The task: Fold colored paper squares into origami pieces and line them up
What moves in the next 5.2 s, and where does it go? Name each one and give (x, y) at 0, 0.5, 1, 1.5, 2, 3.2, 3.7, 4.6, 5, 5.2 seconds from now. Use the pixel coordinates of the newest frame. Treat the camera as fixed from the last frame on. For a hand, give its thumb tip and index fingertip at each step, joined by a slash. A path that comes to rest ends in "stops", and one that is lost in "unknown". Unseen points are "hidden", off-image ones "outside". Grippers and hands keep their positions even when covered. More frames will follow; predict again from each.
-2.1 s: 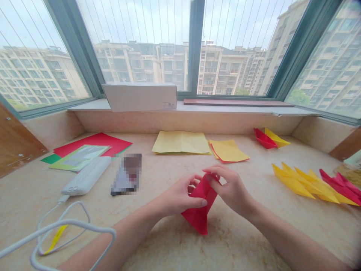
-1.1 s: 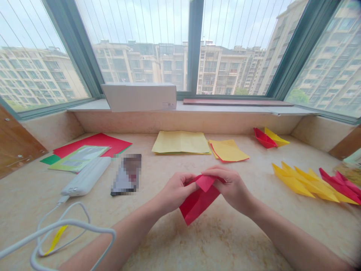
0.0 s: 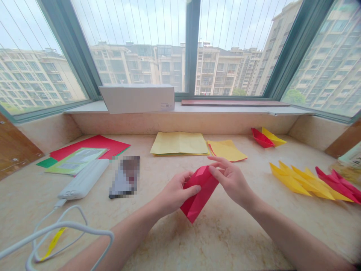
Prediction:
red origami paper: (200, 193) (196, 187) (194, 187) (192, 182) (190, 184) (192, 187) (193, 187) (199, 191) (193, 193) (190, 190)
left hand: (205, 188)/(203, 183) (203, 181)/(202, 173) (201, 186)/(201, 176) (197, 179)/(197, 174) (197, 174)/(197, 177) (197, 176)/(198, 176) (202, 181)/(198, 168) (203, 184)/(203, 178) (191, 176)/(190, 170) (187, 177)/(189, 172)
right hand: (210, 168)/(206, 160) (207, 174)/(203, 163) (208, 173)/(204, 170) (210, 174)/(207, 179) (210, 179)/(207, 181) (204, 176)/(200, 167) (204, 174)/(203, 169) (206, 171)/(206, 181) (202, 177)/(204, 185) (199, 183)/(201, 190)

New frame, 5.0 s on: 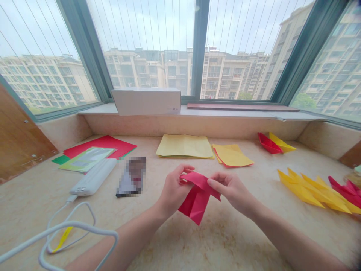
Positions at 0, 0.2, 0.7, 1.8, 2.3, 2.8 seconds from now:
red origami paper: (198, 196) (195, 193) (195, 193) (205, 189) (203, 192) (207, 193)
left hand: (196, 179)/(196, 173) (193, 179)/(195, 174) (190, 179)/(192, 178) (198, 175)/(199, 168) (206, 185)/(206, 182) (207, 185)/(209, 184)
right hand: (207, 181)/(209, 189) (204, 186)/(206, 193) (205, 187)/(208, 194) (213, 173)/(211, 174) (211, 175)/(209, 175) (209, 180)/(208, 176)

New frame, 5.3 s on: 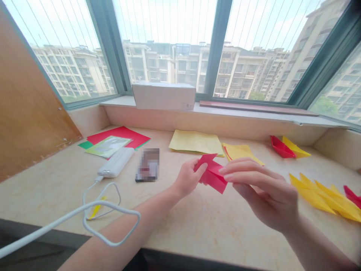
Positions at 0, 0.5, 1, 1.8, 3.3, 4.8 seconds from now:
red origami paper: (212, 173) (209, 171) (216, 183) (208, 169) (213, 172) (219, 175)
left hand: (208, 163)/(210, 165) (207, 163)/(207, 165) (216, 176)/(216, 175) (211, 162)/(209, 165) (209, 166)/(212, 161) (220, 174)/(218, 177)
right hand: (239, 191)/(228, 186) (220, 180)/(211, 170) (221, 170)/(219, 172) (216, 172)/(210, 167) (226, 170)/(216, 166) (225, 165)/(225, 163)

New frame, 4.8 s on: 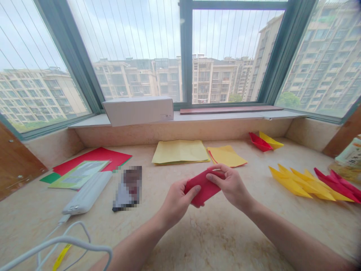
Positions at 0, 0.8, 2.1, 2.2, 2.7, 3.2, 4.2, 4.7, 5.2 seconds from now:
red origami paper: (203, 186) (197, 175) (195, 179) (196, 180) (194, 178) (195, 178) (202, 178) (204, 180) (205, 187)
left hand: (203, 185)/(203, 188) (196, 177)/(199, 179) (197, 180)/(197, 191) (198, 180)/(198, 193) (185, 170)/(195, 174) (192, 172)/(194, 170) (201, 186)/(202, 186) (206, 190)/(208, 203) (208, 196)/(211, 208)
right hand: (207, 175)/(208, 172) (207, 173)/(200, 168) (205, 184)/(201, 182) (204, 185)/(200, 182) (207, 183)/(199, 179) (203, 190)/(196, 186) (207, 177)/(209, 160) (210, 172)/(206, 162) (207, 180)/(206, 187)

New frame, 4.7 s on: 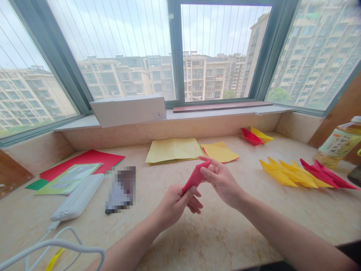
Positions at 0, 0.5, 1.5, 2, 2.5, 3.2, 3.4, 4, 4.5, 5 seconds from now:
red origami paper: (196, 177) (197, 183) (201, 187) (201, 185) (190, 179) (187, 174) (187, 174) (189, 177) (193, 181) (192, 175)
left hand: (198, 187)/(201, 199) (200, 192)/(204, 203) (201, 195)/(207, 207) (196, 190)/(199, 207) (185, 175)/(184, 188) (180, 172)/(180, 183) (179, 171)/(180, 178) (181, 172)/(182, 177) (187, 179)/(187, 186) (187, 176)/(174, 158)
right hand: (201, 169)/(198, 159) (199, 177)/(198, 184) (199, 180)/(192, 184) (207, 168)/(200, 185) (202, 171)/(199, 186) (198, 172)/(194, 179) (200, 172)/(197, 186) (199, 171)/(200, 184) (199, 175)/(201, 184) (200, 168)/(199, 180)

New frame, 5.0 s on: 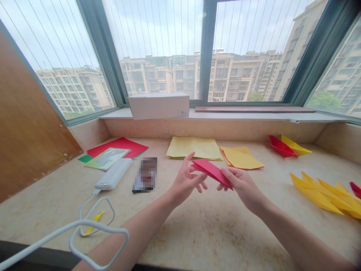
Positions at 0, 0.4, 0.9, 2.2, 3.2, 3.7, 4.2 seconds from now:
red origami paper: (212, 172) (207, 180) (201, 179) (206, 180) (208, 181) (209, 186) (209, 189)
left hand: (208, 173)/(195, 153) (210, 179)/(208, 165) (209, 173)/(207, 169) (210, 175)/(209, 175) (201, 179)/(204, 181) (205, 186)/(208, 187) (207, 186)/(210, 190)
right hand: (221, 167)/(218, 179) (214, 177)/(210, 190) (213, 188)/(208, 178) (211, 190)/(208, 187) (218, 182)/(214, 183) (215, 184)/(211, 186) (211, 187)/(208, 190)

